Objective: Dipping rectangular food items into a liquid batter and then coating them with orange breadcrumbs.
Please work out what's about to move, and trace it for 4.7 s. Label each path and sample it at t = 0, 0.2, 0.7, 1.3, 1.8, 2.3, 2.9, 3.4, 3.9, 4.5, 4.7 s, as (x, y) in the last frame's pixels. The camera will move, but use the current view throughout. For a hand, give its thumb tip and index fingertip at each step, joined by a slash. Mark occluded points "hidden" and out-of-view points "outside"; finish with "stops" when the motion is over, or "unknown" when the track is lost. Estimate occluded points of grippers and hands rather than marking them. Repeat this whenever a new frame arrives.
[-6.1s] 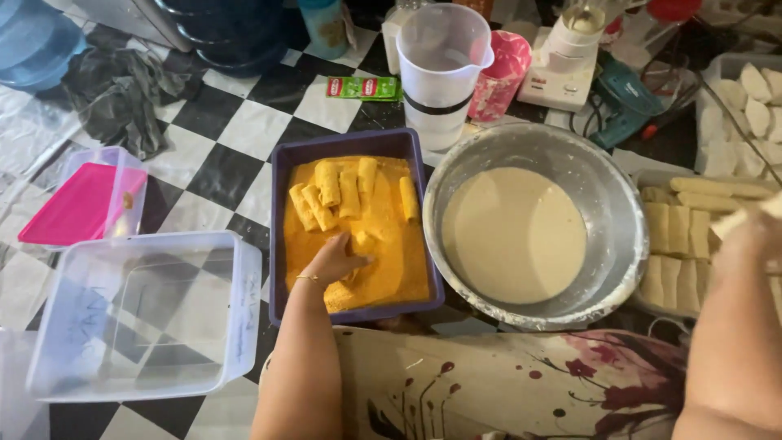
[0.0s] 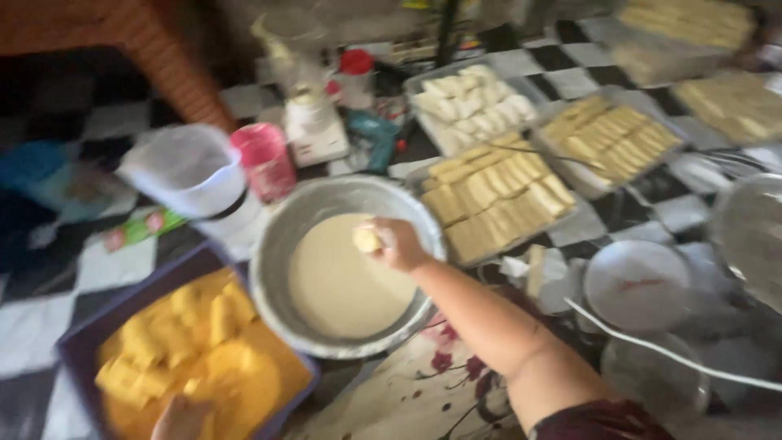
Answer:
rolled pastry: (195, 389) (184, 385) (104, 404) (129, 412) stops
rolled pastry: (365, 240) (397, 229) (245, 385) (242, 380) (230, 373) (222, 370) (186, 341) (198, 304) stops
rolled pastry: hidden hidden hidden hidden (458, 196) (401, 212) (372, 257) (379, 235) (233, 370) (225, 374) (218, 372)
left hand: (211, 405)/(194, 411) (193, 401)/(188, 401) (131, 392)/(106, 411) (223, 361)/(227, 389) (205, 372)/(210, 403) (241, 374)/(218, 386) (195, 352)/(183, 352) (230, 380)/(207, 375) (223, 363)/(230, 368) (188, 366)/(198, 374) (202, 380)/(197, 361)
right hand: (363, 238)/(365, 219) (390, 244)/(395, 226) (238, 380)/(229, 370) (462, 185)/(462, 181) (459, 205)/(464, 205) (404, 210)/(403, 201) (367, 247)/(365, 246) (371, 255)/(379, 236) (231, 336)/(230, 332) (487, 198)/(502, 200) (486, 193)/(490, 195)

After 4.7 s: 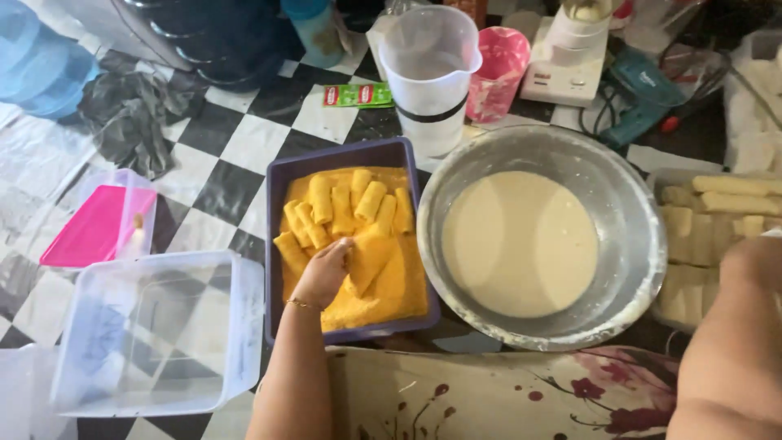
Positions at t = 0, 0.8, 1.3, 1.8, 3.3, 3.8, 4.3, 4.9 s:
rolled pastry: (364, 262) (334, 206) (350, 188) (361, 187) stops
rolled pastry: hidden (536, 221) (547, 215) (553, 216) (378, 273) (385, 258) (320, 223) (314, 220)
rolled pastry: hidden hidden hidden hidden (689, 214) (589, 209) (540, 232) (572, 192)
left hand: (351, 261)/(353, 241) (319, 215)/(325, 218) (334, 215)/(339, 217) (376, 260)/(356, 252) (354, 243)/(359, 248) (391, 281)/(378, 265) (337, 235)/(323, 244) (345, 232)/(315, 216)
right hand: (758, 238)/(761, 243) (535, 229)/(542, 219) (529, 202)/(520, 206) (519, 216)/(529, 203) (699, 221)/(700, 218) (595, 208)/(601, 197) (537, 217)/(536, 214) (560, 200)/(563, 175)

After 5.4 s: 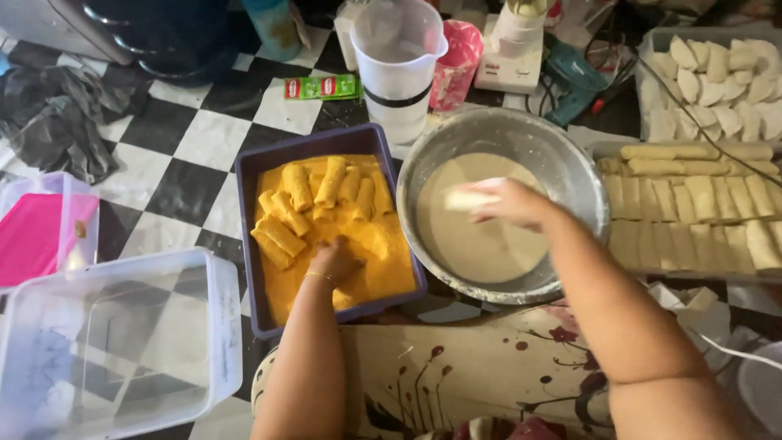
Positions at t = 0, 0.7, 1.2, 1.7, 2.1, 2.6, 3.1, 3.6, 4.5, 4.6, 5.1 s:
rolled pastry: (470, 198) (334, 242) (353, 249) (362, 244) (307, 222) (283, 208) (293, 210) stops
rolled pastry: hidden hidden (679, 247) (592, 176) (504, 218) (511, 180) (392, 250) (337, 237) (373, 242) stops
rolled pastry: hidden hidden hidden hidden hidden hidden hidden hidden (680, 178) (626, 163) (498, 211)
left hand: (362, 266)/(351, 246) (340, 251)/(325, 247) (338, 227)/(343, 236) (368, 264)/(360, 242) (324, 231)/(316, 229) (343, 225)/(332, 210) (362, 253)/(349, 243) (350, 252)/(334, 243) (382, 253)/(362, 249) (379, 265)/(363, 251) (363, 225)/(363, 235)
right hand: (476, 213)/(466, 187) (676, 200)/(675, 193) (672, 232)/(694, 244) (600, 178)/(606, 164) (505, 222)/(506, 211) (507, 202)/(519, 190) (395, 253)/(390, 241) (599, 173)/(598, 170) (686, 170)/(684, 172) (628, 160)/(633, 157) (504, 217)/(506, 205)

